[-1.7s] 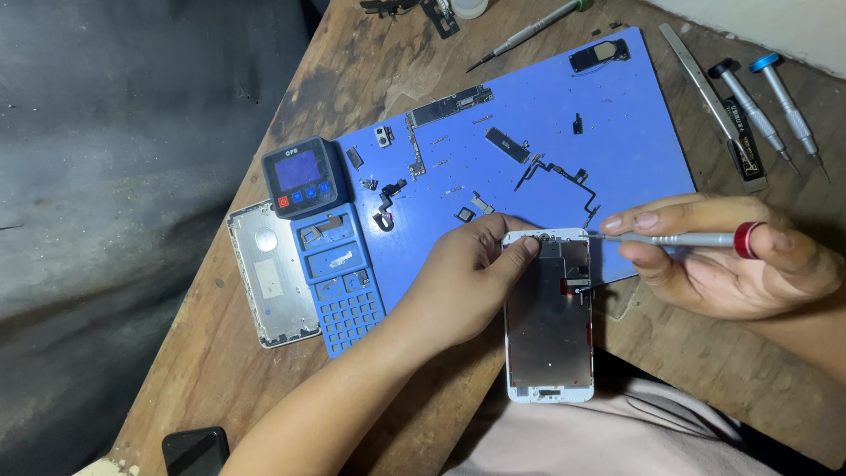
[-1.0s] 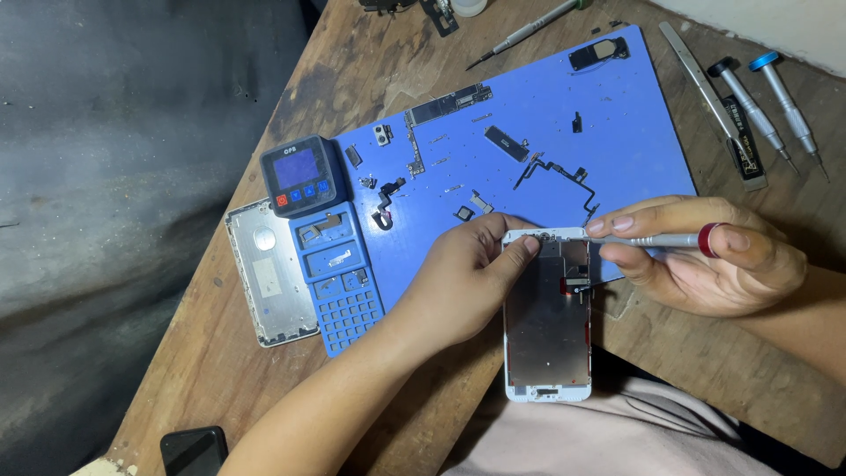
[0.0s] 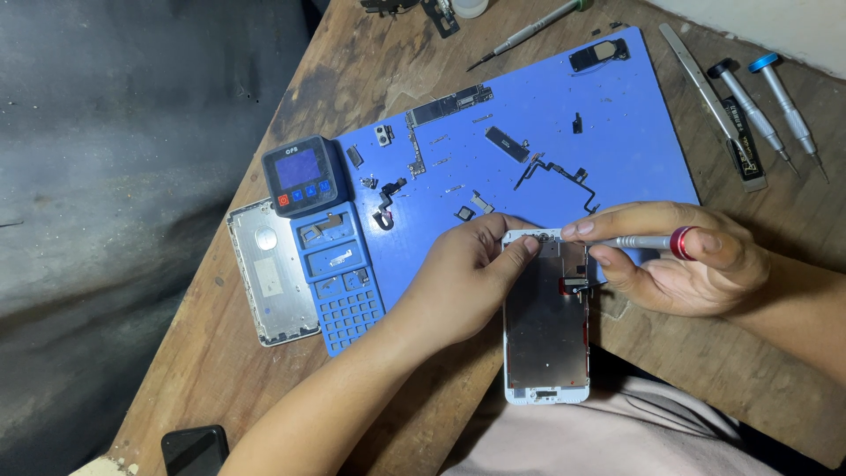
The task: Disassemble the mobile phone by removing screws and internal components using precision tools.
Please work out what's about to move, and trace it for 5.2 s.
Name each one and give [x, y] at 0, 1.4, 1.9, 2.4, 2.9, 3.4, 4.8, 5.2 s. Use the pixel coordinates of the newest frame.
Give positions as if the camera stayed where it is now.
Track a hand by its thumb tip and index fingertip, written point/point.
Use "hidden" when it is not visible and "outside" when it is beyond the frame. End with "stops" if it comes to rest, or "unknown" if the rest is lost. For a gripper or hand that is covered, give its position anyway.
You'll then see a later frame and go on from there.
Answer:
white phone screen assembly: [546, 317] [547, 317] [546, 314] [549, 312] [548, 312] [543, 311] [596, 190] [654, 237]
red-capped screwdriver: [629, 242] [635, 237] [639, 238] [658, 254] [704, 240] [719, 138] stops
left hand: [532, 241]/[546, 240] [530, 239]/[542, 245] [529, 239]/[541, 245] [530, 243]/[543, 246] [528, 243]/[543, 245] [525, 236]/[539, 239] [551, 268]/[525, 221] [595, 321]/[572, 269]
right hand: [610, 265]/[686, 238] [608, 254]/[690, 231] [617, 246]/[691, 236] [626, 268]/[706, 256] [661, 243]/[776, 228] [713, 163]/[709, 117] [669, 166]/[632, 150] [687, 151]/[671, 157]

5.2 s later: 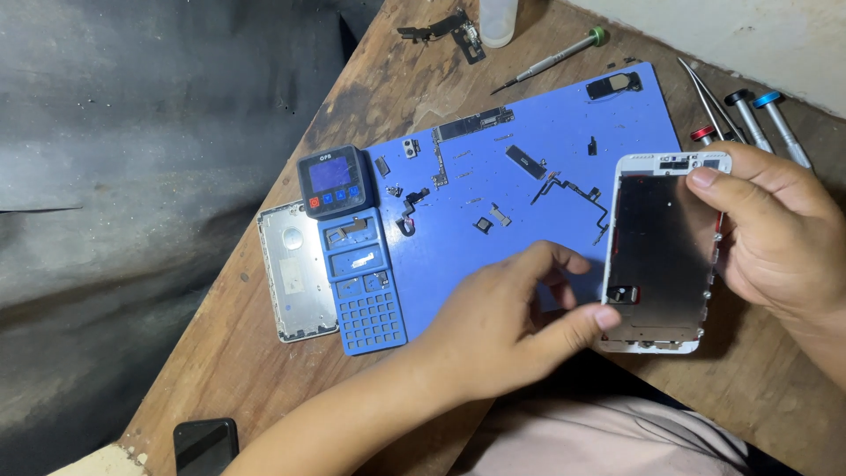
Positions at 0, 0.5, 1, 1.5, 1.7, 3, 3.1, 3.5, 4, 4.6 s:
white phone screen assembly: [664, 254] [662, 265] [662, 271] [642, 276] [627, 286] [580, 326] [580, 325] [585, 328] stops
black front camera flex cable: [411, 210] [415, 203] [414, 202] [417, 204] [429, 210] [545, 268] [545, 267] [547, 273] [548, 278] [550, 282]
left hand: [608, 319]/[587, 276] [401, 215]/[385, 230] [409, 219]/[394, 231] [399, 214]/[386, 220] [428, 223]/[422, 222] [533, 274]/[531, 280] [532, 274]/[531, 280] [536, 273]/[536, 273] [539, 275]/[541, 277] [545, 277]/[572, 260]
right hand: [696, 174]/[680, 179] [687, 193]/[681, 211] [682, 197]/[696, 235] [658, 207]/[677, 245] [636, 220]/[652, 255] [573, 279]/[559, 292] [573, 278]/[559, 291] [571, 275]/[583, 297] [568, 283]/[569, 294] [571, 278]/[578, 293]

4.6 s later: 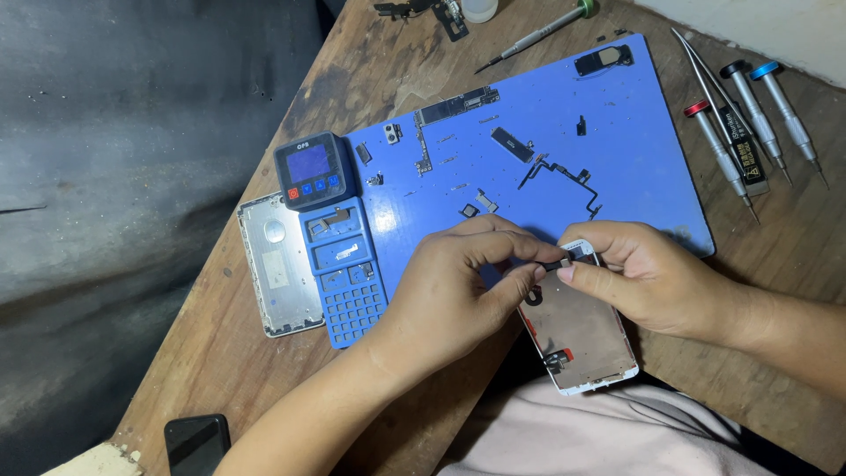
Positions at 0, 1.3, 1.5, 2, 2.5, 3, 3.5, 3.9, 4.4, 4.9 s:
white phone screen assembly: [576, 321] [587, 321] [582, 324] [589, 321] [583, 321] [580, 314] [577, 316] [634, 350] [684, 371] [700, 372]
black front camera flex cable: [539, 275] [545, 293] [544, 296] [552, 285] [548, 280] [549, 274] [549, 279] [568, 308] [596, 347] [609, 358]
left hand: [532, 272]/[559, 254] [527, 276]/[574, 267] [540, 276]/[572, 269] [544, 270]/[570, 250] [541, 267]/[562, 256] [541, 261]/[560, 251] [542, 264]/[561, 257] [532, 297]/[551, 294] [559, 336]/[564, 336] [582, 349]/[567, 356]
right hand: [561, 270]/[569, 286] [567, 270]/[569, 290] [565, 276]/[592, 291] [573, 275]/[606, 284] [563, 275]/[580, 285] [567, 264]/[576, 279] [566, 262]/[569, 279] [567, 281]/[595, 301] [576, 328]/[605, 331] [584, 341]/[579, 353]

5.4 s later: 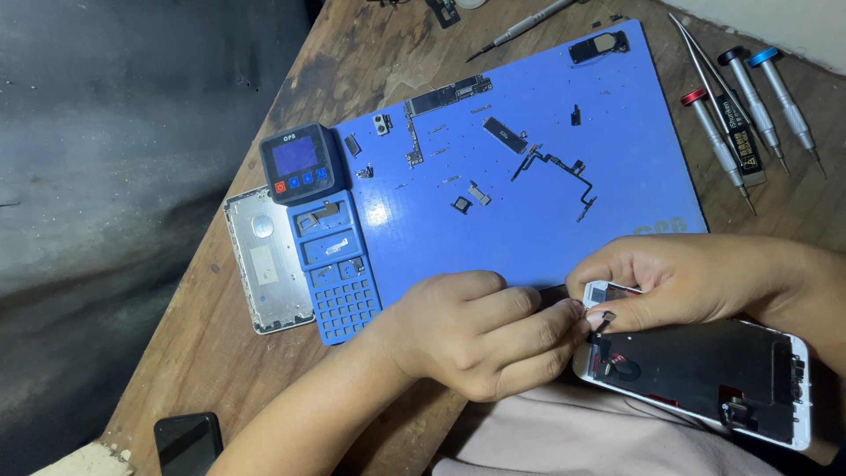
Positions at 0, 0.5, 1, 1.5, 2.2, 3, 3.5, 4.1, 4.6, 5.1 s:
white phone screen assembly: [693, 366] [638, 315] [604, 274] [592, 271] [581, 299] [577, 307] stops
black front camera flex cable: [605, 349] [582, 271] [570, 225] [561, 225] [540, 259] [537, 268] hidden hidden hidden hidden
small black earpiece speaker: [461, 204] [461, 204] [462, 207] [470, 221] [548, 237] [547, 245] hidden hidden hidden hidden
left hand: [569, 338]/[555, 340] [451, 188]/[442, 189] [457, 211]/[447, 204] [466, 229]/[456, 239] [534, 236]/[537, 228] [536, 242]/[536, 247] [529, 261]/[547, 242] [544, 257]/[551, 230] [541, 256]/[549, 229] [544, 254]/[547, 239]
right hand: [581, 325]/[621, 324] [592, 243]/[582, 272] [595, 196]/[593, 224] [596, 195]/[597, 231] [577, 239]/[564, 257] [566, 254]/[546, 264] [563, 248]/[548, 272] [566, 239]/[532, 259] [566, 240]/[531, 258] [561, 253]/[543, 266]

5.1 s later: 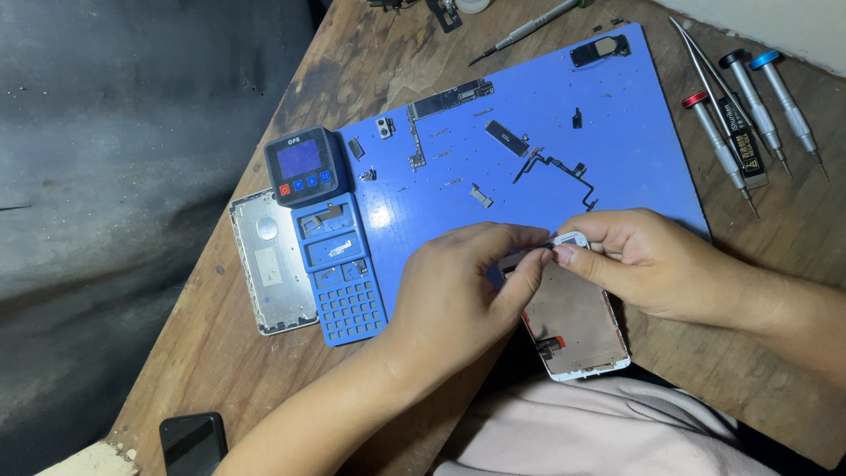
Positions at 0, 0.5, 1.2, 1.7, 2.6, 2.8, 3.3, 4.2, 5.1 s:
white phone screen assembly: [570, 309] [602, 308] [619, 288] [598, 299] [567, 305] [568, 303] [561, 310] [524, 307] [437, 268]
black front camera flex cable: hidden [559, 262] [573, 239] [555, 255] hidden hidden hidden hidden hidden
small silver metal bracket: [481, 196] [481, 196] [490, 203] [495, 207] [552, 243] [553, 246] hidden hidden hidden
left hand: [541, 257]/[544, 241] [521, 232]/[528, 222] [452, 206]/[463, 208] [492, 213]/[477, 208] [553, 254]/[535, 247] [551, 253]/[537, 229] [553, 258]/[555, 249] [541, 246]/[538, 243] [490, 261]/[503, 210]
right hand: [559, 255]/[542, 269] [576, 238]/[574, 256] [599, 205]/[595, 232] [579, 227]/[573, 246] [572, 241]/[560, 273] [569, 253]/[532, 258] [568, 257]/[550, 276] [563, 256]/[568, 250] [564, 281]/[555, 275]

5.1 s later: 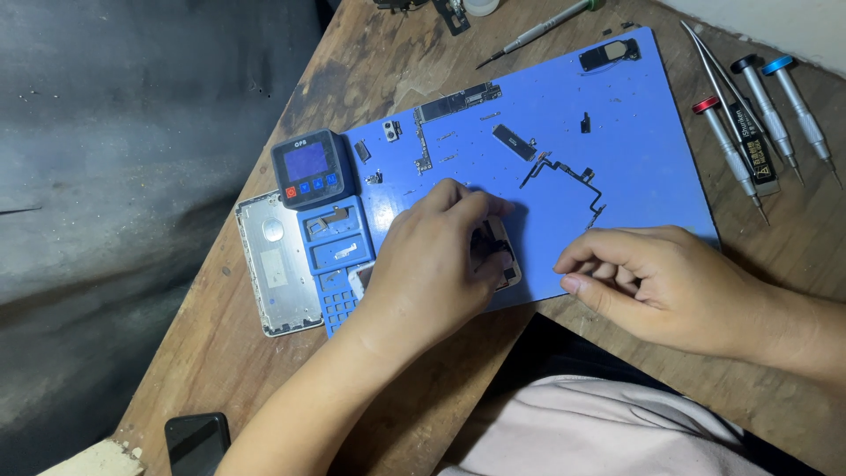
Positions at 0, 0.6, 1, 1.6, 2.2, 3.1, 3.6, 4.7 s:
red-capped screwdriver: [730, 153] [730, 153] [720, 124] [743, 105] [579, 111] [593, 123] stops
left hand: [496, 265]/[510, 214] [493, 256]/[491, 247] [490, 259]/[499, 257] [455, 295]/[514, 243] [451, 298]/[512, 243] stops
right hand: [570, 286]/[562, 279] [660, 184]/[660, 165] [711, 130]/[736, 120] [776, 65]/[736, 98] [576, 130]/[622, 50] [580, 139]/[620, 48] [578, 137]/[615, 46] [579, 134]/[620, 41]

